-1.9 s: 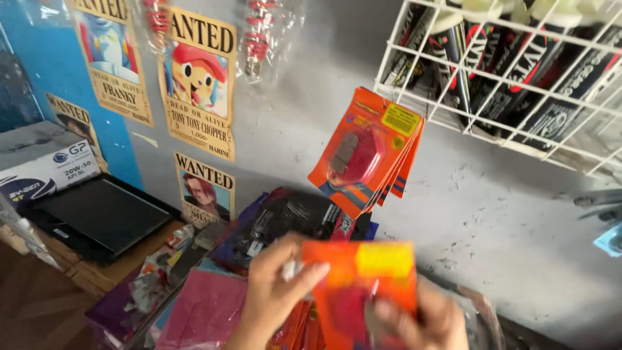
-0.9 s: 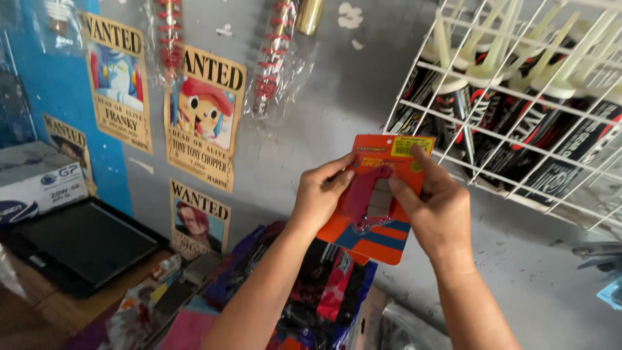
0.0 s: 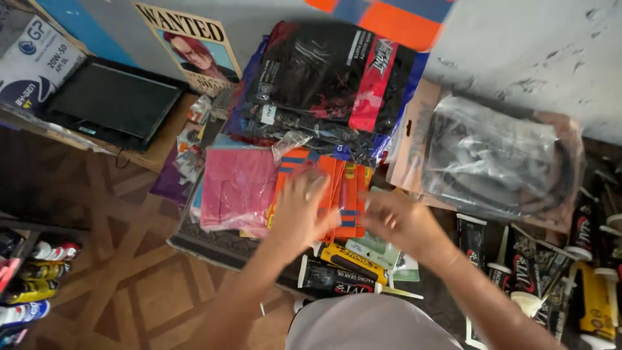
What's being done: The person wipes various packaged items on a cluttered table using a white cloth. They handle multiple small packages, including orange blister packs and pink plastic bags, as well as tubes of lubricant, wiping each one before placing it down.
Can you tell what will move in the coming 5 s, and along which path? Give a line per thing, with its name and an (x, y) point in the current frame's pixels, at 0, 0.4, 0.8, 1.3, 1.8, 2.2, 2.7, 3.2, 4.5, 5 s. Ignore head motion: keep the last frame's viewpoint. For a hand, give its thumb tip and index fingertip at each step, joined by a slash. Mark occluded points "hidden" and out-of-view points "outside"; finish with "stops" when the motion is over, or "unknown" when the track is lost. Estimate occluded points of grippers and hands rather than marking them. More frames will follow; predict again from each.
orange brake pad blister pack: (303, 190) (308, 188) (410, 207) (441, 223) (435, 224) (434, 234) (457, 208) (402, 227) outside outside
white cloth: hidden (315, 206) (423, 254) (455, 242) (438, 234) (368, 248) (350, 225) (331, 201) outside outside
left hand: (339, 210)/(327, 175) (328, 234)/(327, 210) (429, 278)/(444, 262) (452, 260)/(470, 224) (434, 261)/(456, 236) (388, 220)/(399, 194) (389, 241)/(393, 236) (352, 209)/(354, 194) outside outside
right hand: (365, 223)/(361, 197) (360, 273)/(349, 253) (427, 211)/(373, 204) (480, 237)/(436, 210) (476, 244)/(425, 217) (439, 230)/(417, 231) (500, 230)/(480, 197) (422, 235)/(425, 226) outside outside/(414, 1)

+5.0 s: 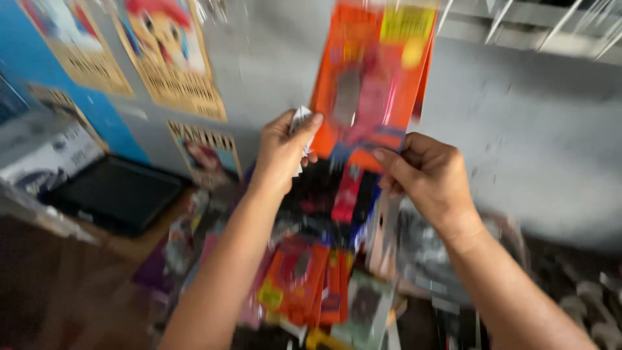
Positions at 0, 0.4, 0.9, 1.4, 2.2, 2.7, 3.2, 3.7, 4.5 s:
orange brake pad blister pack: (369, 86) (347, 153) (347, 153) (347, 153) (347, 153) (347, 153) (347, 153) (347, 153) hidden
orange brake pad blister pack: (294, 280) (294, 280) (305, 283) (355, 324) (414, 291) (398, 292) (365, 293) (357, 266) (382, 100)
white cloth: (301, 131) (321, 282) (319, 298) outside (375, 323) (379, 348) (320, 324) (323, 266) (327, 154)
left hand: (321, 117)/(315, 132) (331, 278)/(322, 272) (317, 315)/(320, 302) outside (371, 338)/(384, 329) (368, 321)/(370, 316) (325, 281)/(336, 273) (331, 276)/(338, 249) (363, 101)/(340, 48)
right hand: (380, 156)/(383, 160) (370, 312)/(368, 301) outside (387, 333)/(369, 331) (452, 304)/(437, 290) (422, 329)/(421, 294) (398, 340)/(392, 321) (382, 315)/(383, 293) (385, 155)/(387, 142)

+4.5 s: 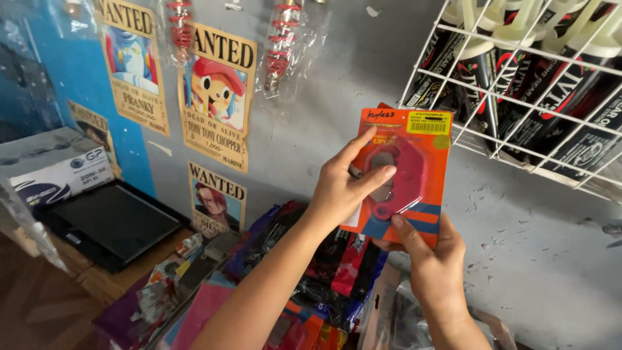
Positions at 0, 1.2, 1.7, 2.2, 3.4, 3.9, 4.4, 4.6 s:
orange brake pad blister pack: (400, 177) (398, 211) stops
orange brake pad blister pack: (290, 344) (290, 344) (290, 344) (310, 345) outside outside outside outside
white cloth: (352, 214) (343, 272) outside outside outside outside outside outside
left hand: (389, 176)/(374, 133) (354, 257)/(347, 232) outside outside/(308, 347) outside outside outside outside
right hand: (400, 223)/(402, 212) (370, 306)/(365, 290) outside outside outside outside outside outside

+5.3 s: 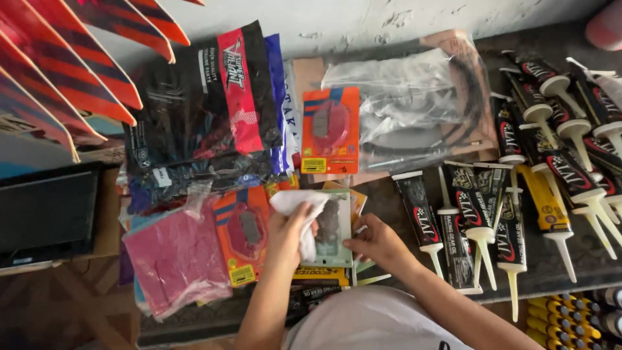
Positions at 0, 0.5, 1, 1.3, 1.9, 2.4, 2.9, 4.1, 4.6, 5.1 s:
orange brake pad blister pack: (243, 233) (243, 233) (265, 228) (338, 240) (346, 234) (359, 243) (356, 233) (314, 140) stops
orange brake pad blister pack: hidden hidden hidden (251, 248) (251, 248) (251, 248) (251, 248) (251, 248) (242, 234) (298, 249)
white cloth: (299, 214) (275, 240) (278, 239) (395, 296) (337, 269) (279, 239) (339, 300) (259, 213) (295, 238) (368, 284)
left hand: (307, 202)/(309, 209) (280, 267)/(267, 227) (268, 260)/(274, 231) (393, 311)/(400, 291) (379, 289)/(386, 271) (292, 254)/(288, 238) (341, 274)/(351, 260) (280, 230)/(263, 214) (297, 260)/(282, 227) (356, 300)/(358, 274)
right hand: (347, 245)/(354, 231) (342, 249)/(344, 234) (333, 247)/(313, 246) (382, 214)/(339, 230) (404, 212)/(355, 227) (385, 240)/(369, 227) (373, 215)/(367, 209) (339, 236)/(338, 232) (326, 249)/(326, 244) (339, 236)/(317, 255)

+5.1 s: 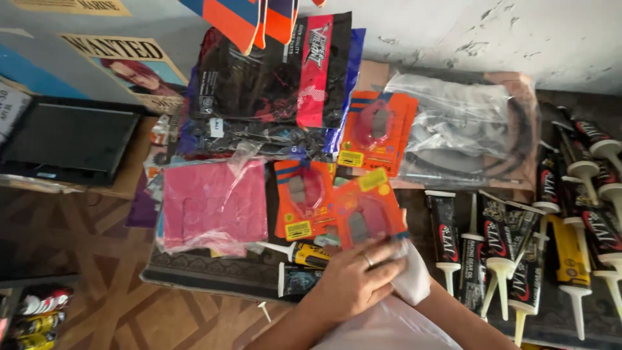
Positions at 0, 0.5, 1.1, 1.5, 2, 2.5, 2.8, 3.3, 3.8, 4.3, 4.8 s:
orange brake pad blister pack: (369, 214) (385, 237) (383, 243) (376, 247) (400, 195) (379, 126) (382, 132) stops
orange brake pad blister pack: (304, 197) (304, 197) (304, 197) (304, 197) (304, 197) (304, 197) (304, 197) (332, 197) (368, 228) (363, 245) (377, 216)
white cloth: (410, 272) (369, 191) (354, 197) (355, 229) (356, 266) (354, 191) (317, 179) (339, 217) (359, 239) (355, 215) (363, 238)
left hand: (393, 285)/(403, 260) (353, 200)/(368, 178) (345, 214)/(352, 196) (330, 225)/(366, 217) (375, 229)/(380, 226) (350, 152)/(355, 173) (341, 203)/(318, 187) (336, 231)/(344, 214) (348, 252)/(356, 233) (361, 237)/(375, 220) (341, 216)/(348, 194)
right hand: (383, 225)/(352, 239) (406, 224)/(373, 223) (408, 235)/(378, 221) (400, 235)/(398, 242) (446, 210)/(418, 213) (390, 217)/(381, 219) (370, 224)/(364, 223) (376, 226)/(352, 222) (389, 229)/(367, 229) (390, 238)/(365, 238) (396, 223)/(382, 218)

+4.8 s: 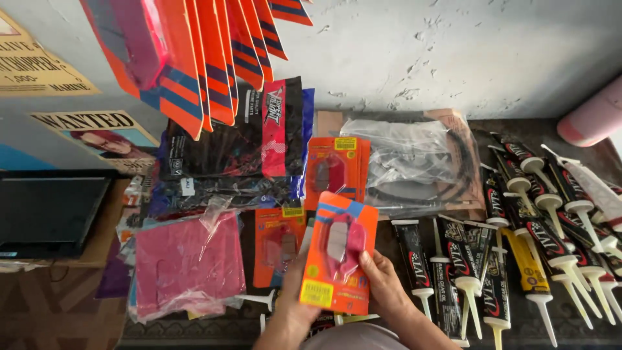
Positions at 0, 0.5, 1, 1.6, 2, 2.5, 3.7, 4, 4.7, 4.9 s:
orange brake pad blister pack: (339, 253) (353, 234) (325, 172) (325, 172) (325, 172) (325, 172) (325, 172) (325, 172) (325, 172) hidden
orange brake pad blister pack: (279, 245) (279, 245) (279, 245) (279, 245) (270, 251) (305, 255) (300, 269) (325, 249) (352, 199) (337, 169)
white cloth: (330, 277) (341, 294) (330, 238) (259, 234) (258, 248) (272, 245) (225, 221) (306, 284) (326, 252) (317, 215)
green and white brake pad packet: (327, 250) (327, 250) (327, 250) (305, 248) (316, 254) hidden hidden hidden (337, 266) (337, 266)
left hand: (310, 258)/(315, 234) (336, 253)/(340, 253) (325, 209)/(336, 214) (267, 244)/(254, 235) (268, 252)/(261, 246) (286, 248)/(281, 242) (232, 225)/(226, 206) (310, 269)/(311, 242) (330, 229)/(330, 221) (306, 191)/(316, 195)
right hand: (361, 256)/(349, 253) (379, 240)/(363, 232) (343, 270)/(332, 264) (325, 280)/(317, 276) (333, 274)/(325, 275) (331, 297)/(320, 282) (333, 303)/(321, 292) (340, 276)/(334, 264) (387, 244)/(361, 247) (369, 255)/(357, 252)

